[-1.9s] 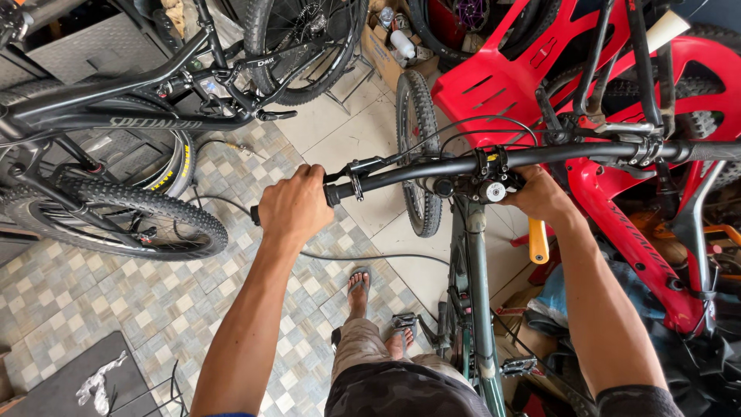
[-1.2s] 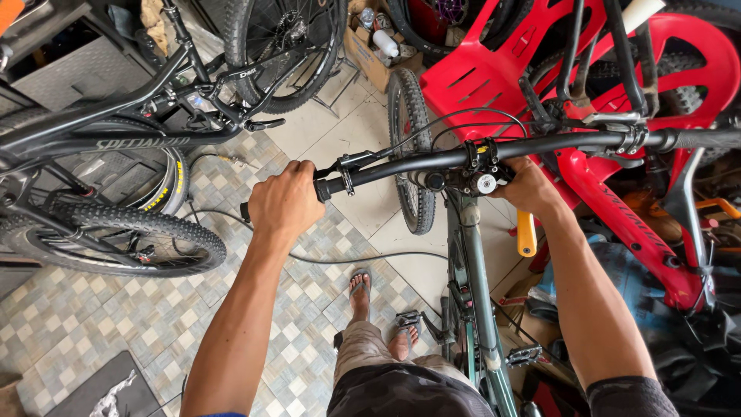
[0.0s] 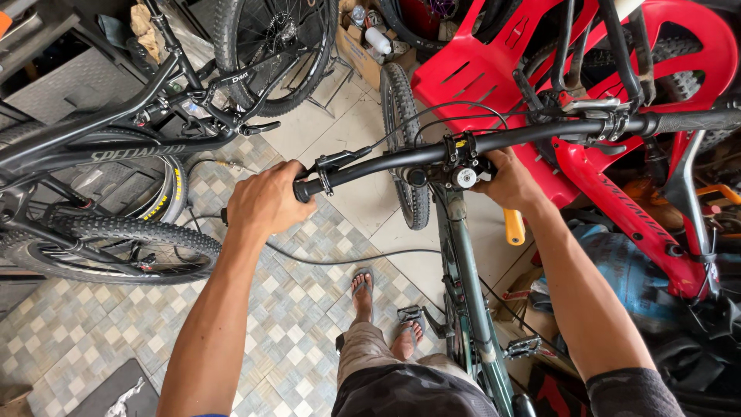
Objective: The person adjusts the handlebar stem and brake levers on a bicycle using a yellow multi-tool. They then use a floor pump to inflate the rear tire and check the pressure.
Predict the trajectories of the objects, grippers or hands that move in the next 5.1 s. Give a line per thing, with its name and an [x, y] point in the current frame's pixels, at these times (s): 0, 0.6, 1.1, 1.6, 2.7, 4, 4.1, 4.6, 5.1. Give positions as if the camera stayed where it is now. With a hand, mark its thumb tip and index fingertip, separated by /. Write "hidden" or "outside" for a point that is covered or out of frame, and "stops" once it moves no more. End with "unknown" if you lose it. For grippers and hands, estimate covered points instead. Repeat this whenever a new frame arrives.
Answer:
gray-green mountain bike: [459, 232] [462, 229] [458, 227] [455, 228] [466, 218] [502, 215] [531, 185] stops
yellow folding multi-tool: [514, 224] hidden hidden hidden [661, 267] [521, 246] [509, 260] [491, 235] [490, 219]
left hand: [313, 203]/[298, 180] [306, 199]/[291, 178] [293, 204]/[286, 182] [294, 205]/[284, 183] [290, 222]/[281, 192] [288, 212]/[276, 168] [305, 225]/[284, 174] [485, 254]/[489, 209] [473, 242]/[468, 231]
right hand: [472, 187]/[476, 155] [659, 158]/[639, 104] [659, 143]/[637, 105] [660, 140]/[644, 109] [694, 165]/[698, 156] [507, 230]/[487, 231] [509, 232]/[480, 244] [534, 208]/[474, 197] [474, 223]/[473, 200]

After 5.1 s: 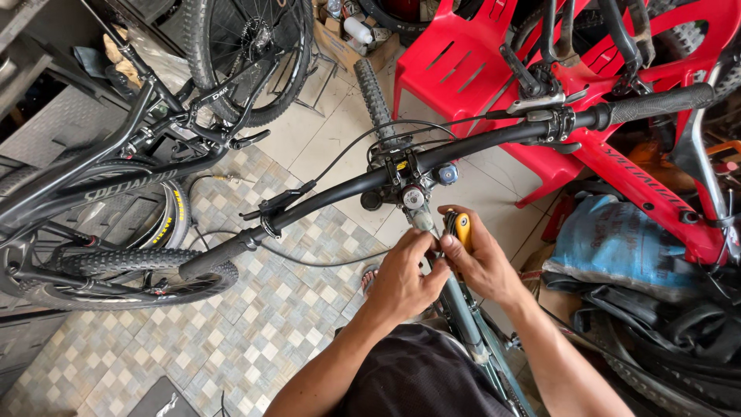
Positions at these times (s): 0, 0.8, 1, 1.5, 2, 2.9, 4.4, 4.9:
gray-green mountain bike: [425, 227] [445, 290] [449, 293] [452, 298] [450, 297] [454, 293] [456, 288] [455, 286]
yellow folding multi-tool: [459, 232] [476, 211] [473, 209] [468, 211] [465, 210] [476, 194] [469, 204] [501, 212]
left hand: [444, 260]/[438, 248] [437, 213]/[446, 201] [435, 212]/[445, 201] [433, 215]/[444, 205] [433, 213]/[442, 206] [441, 210]/[449, 209] stops
right hand: [442, 239]/[441, 213] [477, 223]/[462, 203] [474, 219]/[459, 202] [472, 218]/[458, 204] [464, 204]/[465, 199] [482, 199]/[469, 186] [479, 211]/[461, 197] [468, 202]/[478, 209]

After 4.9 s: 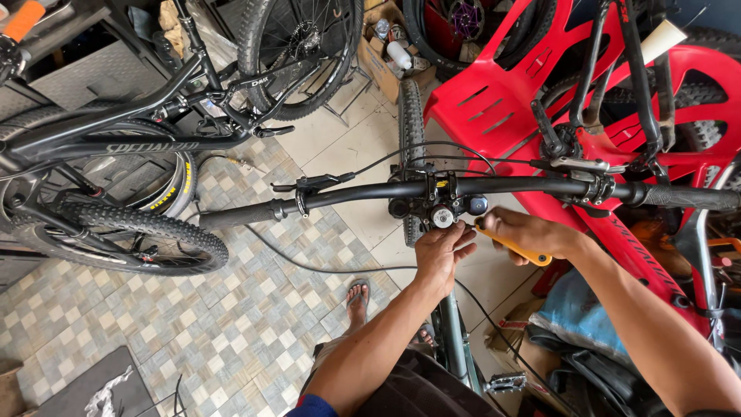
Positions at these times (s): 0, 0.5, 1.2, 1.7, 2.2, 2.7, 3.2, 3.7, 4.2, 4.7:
gray-green mountain bike: [449, 303] [448, 304] [442, 278] [444, 252] [433, 235] [427, 230] [435, 232] [437, 240] [439, 239] [433, 245]
yellow folding multi-tool: [513, 244] [488, 230] [488, 228] [511, 239] [475, 214] [486, 236] [465, 215] [459, 213] [460, 218] [476, 236]
left hand: [459, 224]/[463, 226] [459, 226]/[460, 229] [447, 236]/[449, 234] [329, 154]/[307, 145] [430, 174]/[403, 148] [424, 172]/[397, 148] [410, 181]/[414, 145] [442, 208]/[441, 198] [444, 209]/[444, 200] [445, 197]/[450, 197]
right hand: [486, 226]/[489, 236] [487, 225]/[487, 227] [494, 238]/[487, 219] [491, 210]/[487, 231] [482, 222]/[470, 202] [470, 226]/[468, 209] [461, 223]/[461, 201] [454, 224]/[456, 202] [454, 224]/[458, 205] [457, 214]/[461, 226]

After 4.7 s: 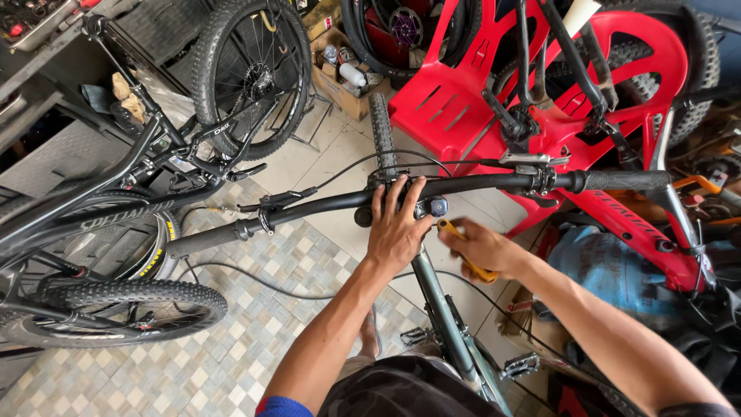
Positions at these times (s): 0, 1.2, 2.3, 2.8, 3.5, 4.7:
yellow folding multi-tool: [465, 250] [483, 230] [482, 217] [458, 213] stops
right hand: [441, 233]/[450, 242] [451, 209]/[464, 238] [455, 239]/[481, 236] [464, 220]/[467, 202] [458, 230]/[457, 213] [458, 233]/[463, 215]

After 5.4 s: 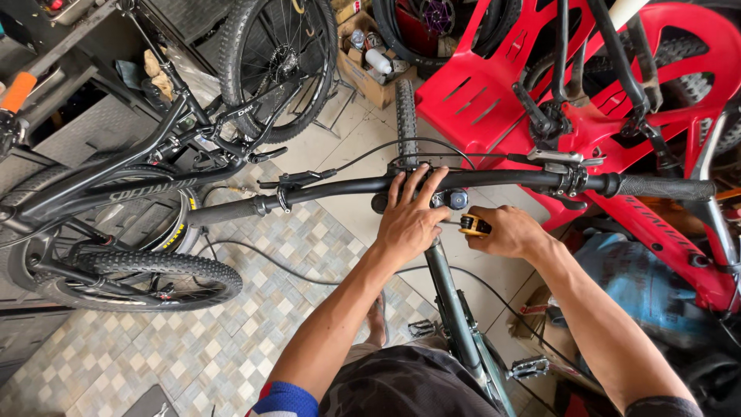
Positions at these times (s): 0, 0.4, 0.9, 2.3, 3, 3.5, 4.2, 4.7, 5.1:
gray-green mountain bike: [438, 262] [436, 257] [440, 261] [433, 261] [429, 264] [429, 264] [430, 266] [445, 238] [452, 254]
yellow folding multi-tool: [474, 225] [471, 245] [463, 249] [455, 229] [453, 229] [455, 245] [460, 243] [497, 245] [500, 248]
left hand: [440, 234]/[444, 220] [442, 227]/[440, 219] [442, 226]/[439, 219] [443, 225]/[438, 220] [437, 216]/[439, 217] [438, 216]/[442, 217] [445, 227]/[451, 208] [283, 192]/[258, 150] [280, 228]/[252, 215]
right hand: [471, 244]/[470, 220] [453, 242]/[450, 233] [447, 242]/[444, 237] [442, 230]/[447, 222] [439, 225]/[449, 219] [442, 227]/[448, 229] [447, 228]/[448, 235] [484, 225]/[485, 231] [490, 221]/[490, 226]

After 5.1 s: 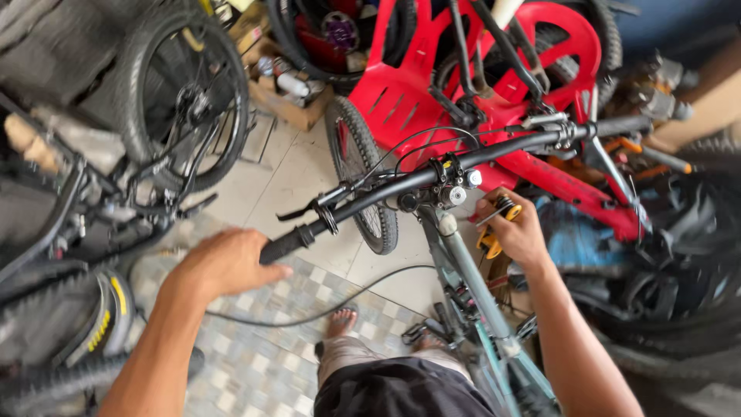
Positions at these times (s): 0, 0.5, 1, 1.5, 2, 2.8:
gray-green mountain bike: [457, 246] [466, 226] [448, 208] [433, 228] [422, 208] [429, 196]
yellow folding multi-tool: [497, 226] [493, 309] [414, 413] [351, 384] [334, 286] [348, 279]
left hand: [286, 275]/[253, 271] [329, 263]/[333, 266] [354, 239]/[353, 238] [353, 246]/[359, 255] [302, 184]/[308, 199] [271, 171]/[274, 175]
right hand: [480, 204]/[481, 208] [489, 283]/[485, 288] [429, 383]/[423, 386] [357, 348]/[360, 346] [329, 257]/[344, 268] [339, 249]/[362, 269]

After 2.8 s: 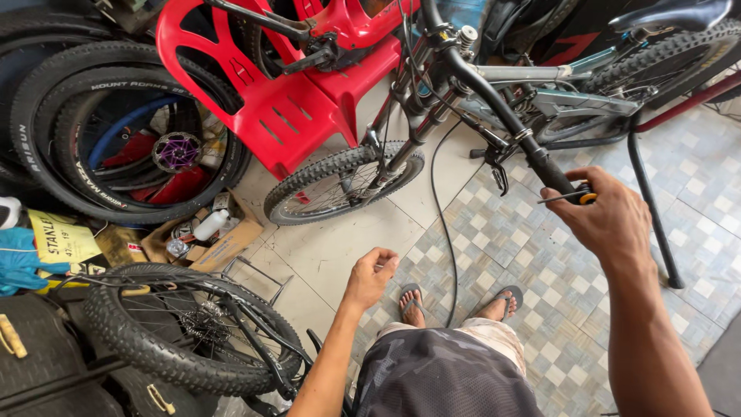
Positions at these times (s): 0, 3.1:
gray-green mountain bike: [509, 83] [491, 98]
left hand: [396, 260]/[394, 259] [342, 183]/[333, 163]

